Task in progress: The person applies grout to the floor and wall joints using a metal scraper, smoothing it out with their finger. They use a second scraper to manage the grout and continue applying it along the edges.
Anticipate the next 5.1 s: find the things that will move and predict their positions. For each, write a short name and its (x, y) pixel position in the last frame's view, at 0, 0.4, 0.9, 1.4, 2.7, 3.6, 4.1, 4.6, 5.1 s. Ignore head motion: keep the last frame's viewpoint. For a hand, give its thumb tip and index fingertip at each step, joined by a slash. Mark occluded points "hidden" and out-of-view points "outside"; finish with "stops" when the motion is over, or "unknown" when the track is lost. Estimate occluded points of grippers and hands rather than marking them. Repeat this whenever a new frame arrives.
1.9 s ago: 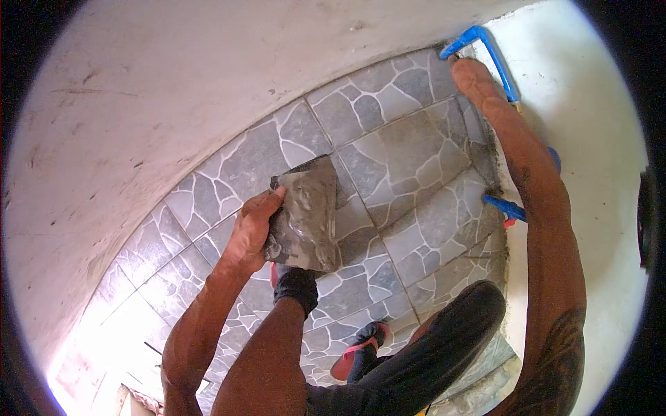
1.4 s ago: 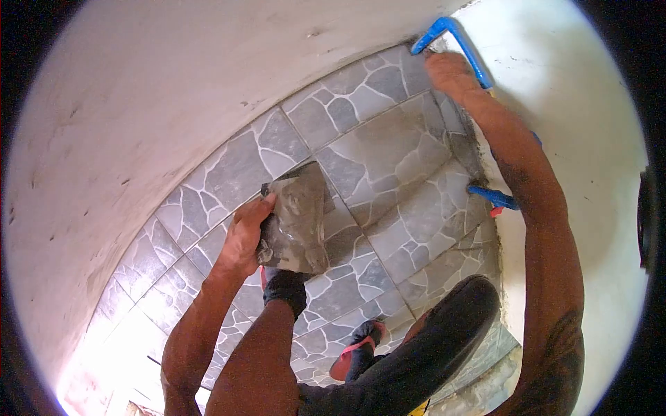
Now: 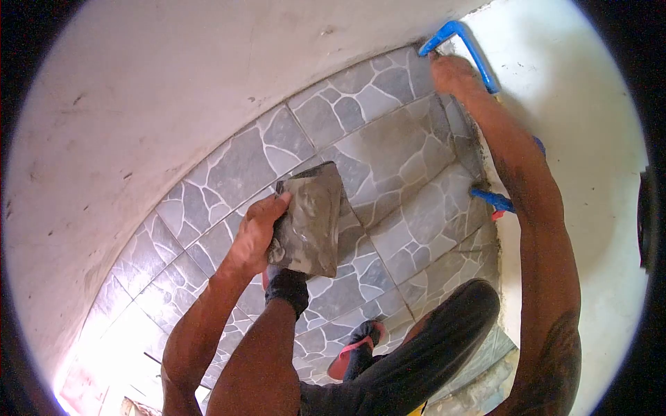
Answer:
grout-loaded metal scraper: (307, 223) (308, 226) (327, 209) (323, 182) (324, 185) (324, 181) (322, 187) (326, 183) (320, 192)
metal scraper with printed text: (311, 202) (312, 204) (334, 186) (328, 159) (331, 170) (330, 161) (328, 168) (329, 166) (325, 171)
left hand: (285, 201)/(289, 206) (287, 197)/(300, 205) (301, 180)/(314, 191) (292, 157)/(312, 164) (306, 174)/(316, 168) (293, 161)/(314, 166) (296, 168)/(316, 172) (295, 164)/(317, 168) (286, 172)/(302, 182)
right hand: (441, 71)/(439, 63) (448, 82)/(448, 79) (432, 123)/(424, 114) (413, 167)/(393, 154) (392, 229)/(369, 213) (393, 211)/(379, 214) (389, 226)/(366, 202) (392, 230)/(372, 225) (400, 89)/(399, 77)

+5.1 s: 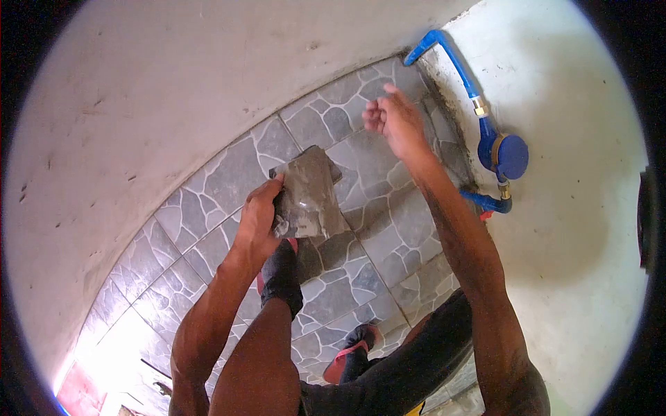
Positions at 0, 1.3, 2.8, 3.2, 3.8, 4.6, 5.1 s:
grout-loaded metal scraper: (309, 196) (285, 209) (277, 216) (290, 212) (288, 215) (288, 215) (299, 181)
metal scraper with printed text: (313, 176) (290, 187) (281, 194) (294, 189) (292, 191) (291, 191) (304, 158)
left hand: (277, 177)/(292, 186) (256, 189)/(275, 192) (250, 194)/(267, 200) (264, 188)/(280, 196) (261, 192)/(279, 198) (261, 192)/(278, 199) (271, 158)/(293, 166)
right hand: (383, 98)/(383, 86) (388, 71)/(392, 76) (389, 75)/(393, 75) (383, 71)/(390, 79) (384, 68)/(388, 71) (375, 73)/(379, 79) (380, 161)/(358, 146)

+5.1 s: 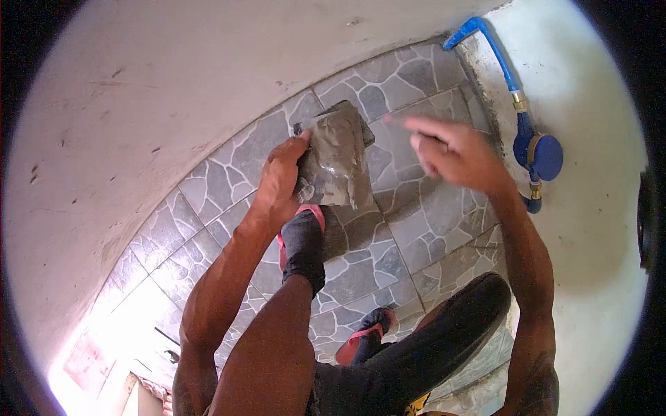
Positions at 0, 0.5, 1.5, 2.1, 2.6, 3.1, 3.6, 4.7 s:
grout-loaded metal scraper: (333, 159) (348, 164) (345, 164) (321, 188) (318, 188) (322, 189) stops
metal scraper with printed text: (339, 135) (354, 144) (352, 147) (326, 167) stops
left hand: (305, 133)/(327, 143) (321, 138)/(343, 146) (319, 143)/(338, 151) (293, 167)/(310, 173) (290, 166)/(309, 170) (296, 168)/(313, 172) stops
right hand: (420, 146)/(398, 128) (415, 209)/(386, 181) (441, 164)/(417, 155) (439, 49)/(442, 56) (415, 48)/(417, 51) (423, 54)/(434, 45) (428, 53)/(434, 44) (418, 68)/(426, 48)

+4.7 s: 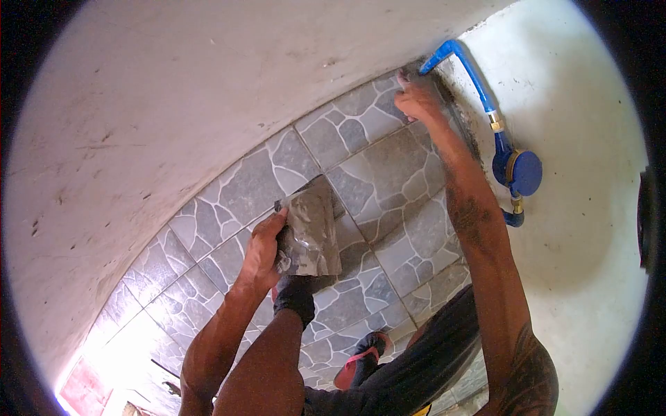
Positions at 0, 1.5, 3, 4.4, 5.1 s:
grout-loaded metal scraper: (308, 230) (290, 224) (300, 227) (316, 208) (335, 220)
metal scraper with printed text: (310, 208) (293, 203) (302, 205) (324, 181) (343, 195)
left hand: (281, 212)/(299, 214) (264, 208)/(283, 207) (274, 210)/(292, 211) (290, 186)/(313, 186) (310, 197)/(333, 202)
right hand: (396, 97)/(402, 75) (328, 122)/(349, 99) (338, 120)/(345, 101) (366, 254)/(343, 202) (386, 244)/(377, 196)

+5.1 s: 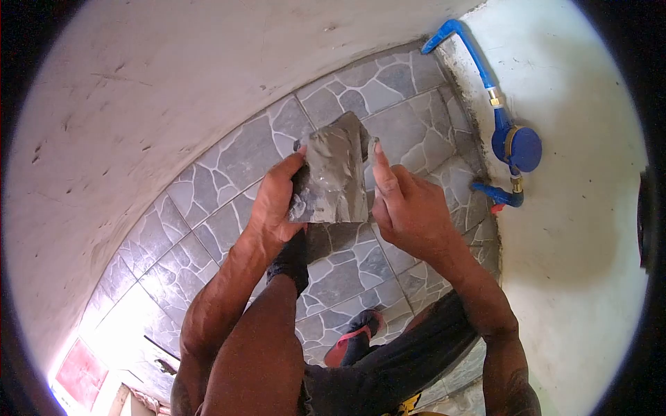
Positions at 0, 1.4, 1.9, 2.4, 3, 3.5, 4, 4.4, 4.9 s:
grout-loaded metal scraper: (330, 174) (337, 190) (331, 182) (350, 185) (346, 190) (339, 188) (344, 190) (362, 202) (365, 218)
metal scraper with printed text: (338, 149) (354, 144) (342, 147) (365, 152) (360, 158) (354, 159) (359, 157) (378, 155) (384, 164)
left hand: (306, 149)/(328, 156) (315, 155)/(326, 168) (305, 147)/(325, 154) (327, 156)/(349, 157) (321, 159)/(336, 165) (315, 160)/(335, 166) (323, 154)/(338, 164) (347, 161)/(353, 182) (346, 180)/(353, 194)
right hand: (381, 202)/(372, 147) (395, 207)/(371, 228) (423, 204)/(382, 185) (413, 228)/(375, 196) (402, 233)/(380, 219) (416, 215)/(391, 198) (410, 226)/(391, 214) (419, 179)/(392, 171) (416, 193)/(388, 177)

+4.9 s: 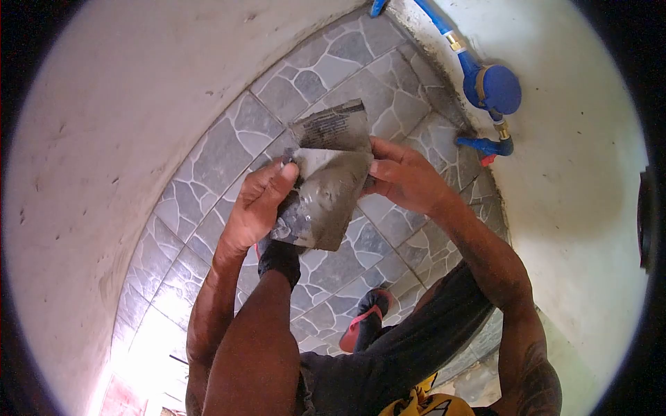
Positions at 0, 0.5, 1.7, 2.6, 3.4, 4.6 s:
grout-loaded metal scraper: (323, 198) (281, 169) (284, 166) (299, 187) (288, 181) (244, 211)
metal scraper with printed text: (335, 136) (374, 153) (390, 144) (351, 129) (346, 156) (333, 55)
left hand: (290, 163)/(307, 175) (233, 142)/(255, 148) (244, 147)/(263, 150) (273, 151)/(281, 154) (257, 153)/(274, 160) (207, 198)/(226, 195)
right hand: (374, 159)/(345, 149) (408, 166)/(390, 133) (412, 161)/(405, 133) (381, 143)/(366, 115) (375, 166)/(357, 145) (340, 62)/(348, 45)

